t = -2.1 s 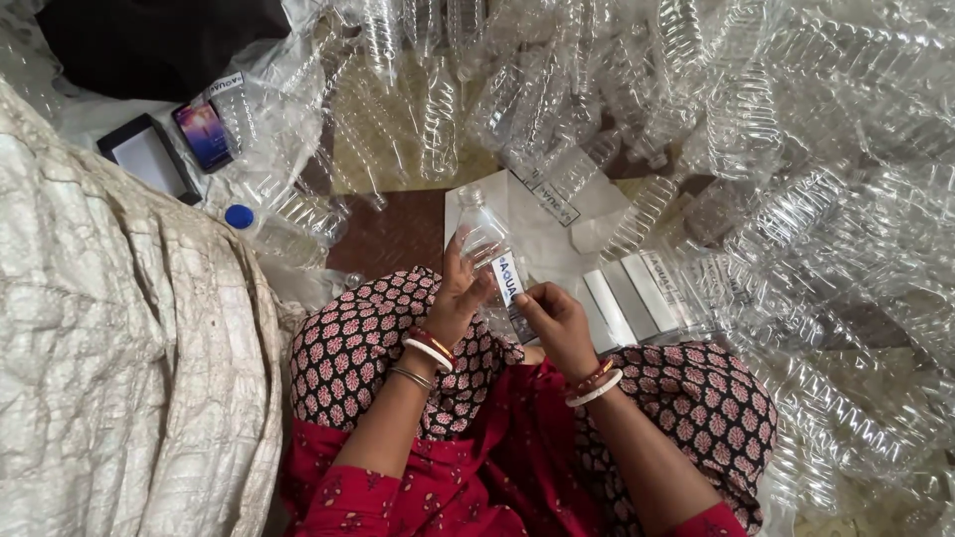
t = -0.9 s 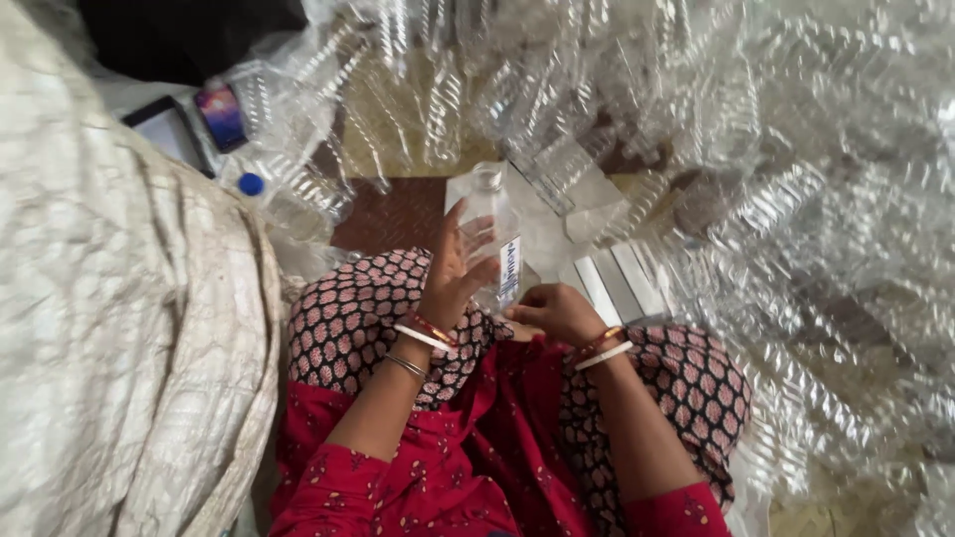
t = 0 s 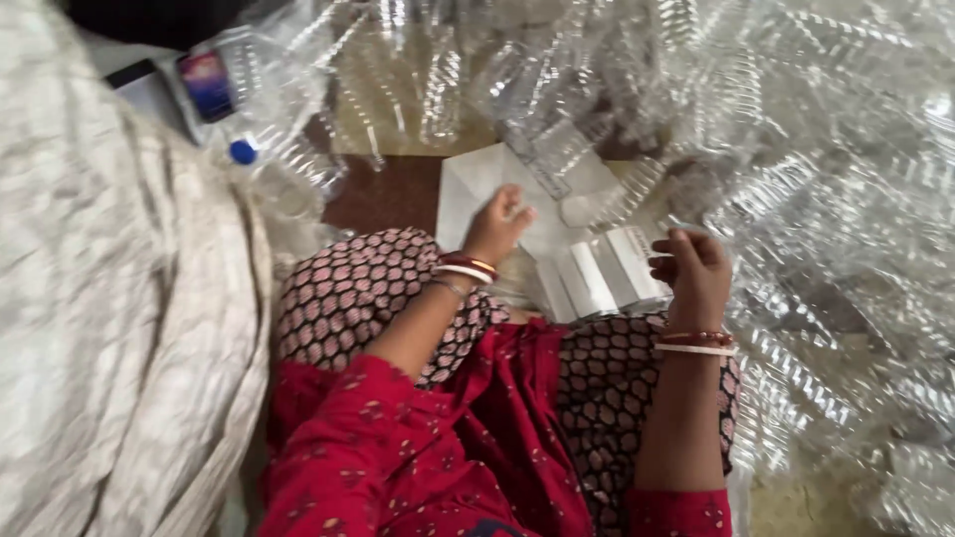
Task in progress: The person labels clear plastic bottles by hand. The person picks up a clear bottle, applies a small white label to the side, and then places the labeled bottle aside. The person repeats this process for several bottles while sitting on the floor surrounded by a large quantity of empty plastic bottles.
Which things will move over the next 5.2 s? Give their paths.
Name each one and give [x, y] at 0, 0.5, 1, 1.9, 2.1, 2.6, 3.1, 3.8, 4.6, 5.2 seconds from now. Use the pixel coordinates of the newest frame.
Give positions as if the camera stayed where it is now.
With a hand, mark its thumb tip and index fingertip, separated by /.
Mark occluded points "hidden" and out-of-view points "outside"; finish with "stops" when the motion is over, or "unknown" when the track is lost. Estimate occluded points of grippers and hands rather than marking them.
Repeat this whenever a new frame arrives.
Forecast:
strip of labels on clear backing: [604, 276] [605, 274] [595, 274] [567, 293] [571, 290] [588, 283] [538, 304] [640, 271] stops
small white AQUA label: hidden hidden hidden [464, 310] [467, 306] [510, 299] [593, 261] [540, 255] [582, 227] [574, 229]
clear plastic bottle: hidden hidden hidden hidden hidden hidden hidden hidden [553, 84] [635, 16]
left hand: [534, 210]/[518, 187] [540, 279]/[534, 266] [419, 260]/[426, 253] [440, 281]/[448, 259] [442, 278]/[449, 253] [485, 282]/[500, 257] [451, 301]/[461, 291] [535, 277]/[514, 211] [566, 121]/[534, 65] [592, 36]/[584, 31]
right hand: [674, 235]/[668, 235] [640, 230]/[635, 228] [574, 263]/[592, 232] [474, 313]/[484, 291] [479, 304]/[486, 293] [503, 285]/[499, 287] [630, 236]/[623, 243] [551, 268]/[552, 247] [591, 229]/[590, 231] [581, 235]/[580, 236]

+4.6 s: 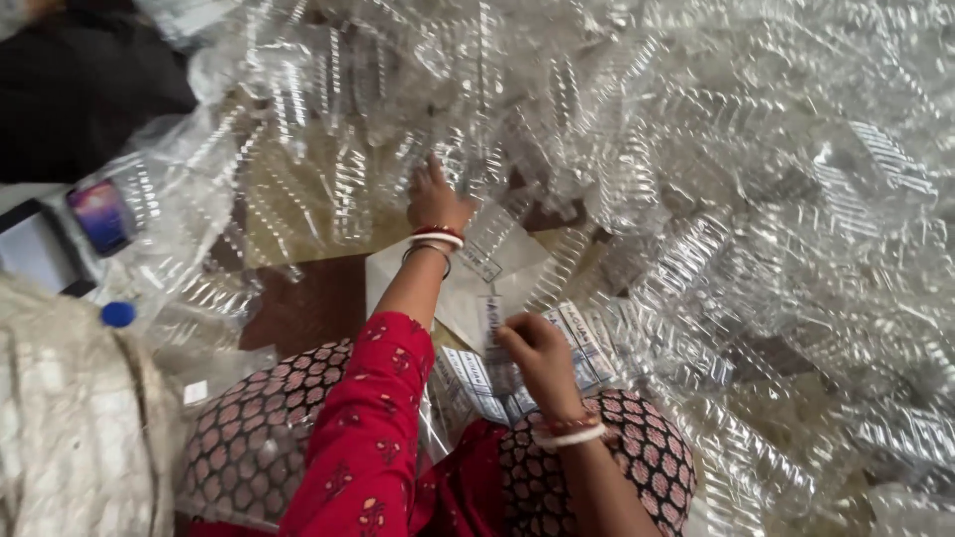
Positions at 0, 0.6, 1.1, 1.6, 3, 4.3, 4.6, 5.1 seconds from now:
small white AQUA label: [494, 328] [492, 322] [483, 329] [476, 333] [490, 345] [485, 340] [466, 354] [466, 369]
clear plastic bottle: [451, 167] [502, 118] hidden hidden hidden hidden hidden hidden
clear plastic bottle: hidden hidden hidden hidden [266, 238] [325, 304] [370, 322] [406, 325]
left hand: [472, 201]/[427, 151] [461, 143]/[455, 135] [435, 180]/[411, 140] [384, 236]/[348, 190] [291, 268]/[301, 260] [286, 287]/[288, 275] [313, 291]/[341, 278] [385, 319]/[383, 289]
right hand: [503, 331]/[504, 330] [499, 328]/[500, 327] [491, 331]/[493, 329] [481, 330]/[484, 329] [497, 340]/[499, 340] [493, 337]/[492, 336] [475, 346]/[473, 346] [471, 360]/[467, 359]

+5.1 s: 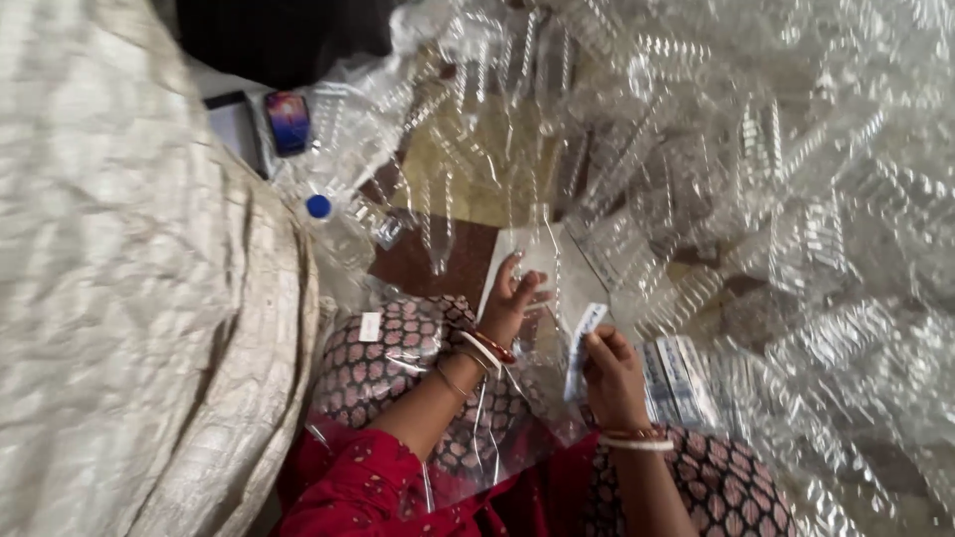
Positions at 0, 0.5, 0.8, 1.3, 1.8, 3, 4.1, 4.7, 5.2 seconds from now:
strip of labels on clear backing: [679, 380] [679, 380] [679, 380] [679, 380] [679, 380] [681, 391] [659, 392] [699, 405] [699, 405]
small white AQUA label: [583, 343] [569, 325] [577, 322] [564, 317] hidden hidden hidden hidden hidden
clear plastic bottle: [540, 286] [563, 284] [572, 288] [561, 288] [407, 30] hidden hidden hidden hidden
small white AQUA label: hidden hidden hidden hidden hidden [580, 350] [615, 349] [621, 319] [707, 363]
left hand: [532, 273]/[523, 250] [555, 295]/[538, 248] [567, 305]/[547, 247] [555, 309]/[533, 244] [381, 111]/[354, 93] [535, 340]/[548, 324] [531, 344]/[556, 332] [626, 331]/[619, 289] [608, 292]/[597, 250]
right hand: [591, 336]/[588, 335] [577, 321]/[573, 322] [582, 322]/[579, 324] [555, 336]/[563, 346] [555, 365]/[557, 358] [589, 356]/[595, 330] [639, 331]/[638, 325] [624, 343]/[631, 327] [711, 365]/[708, 360]

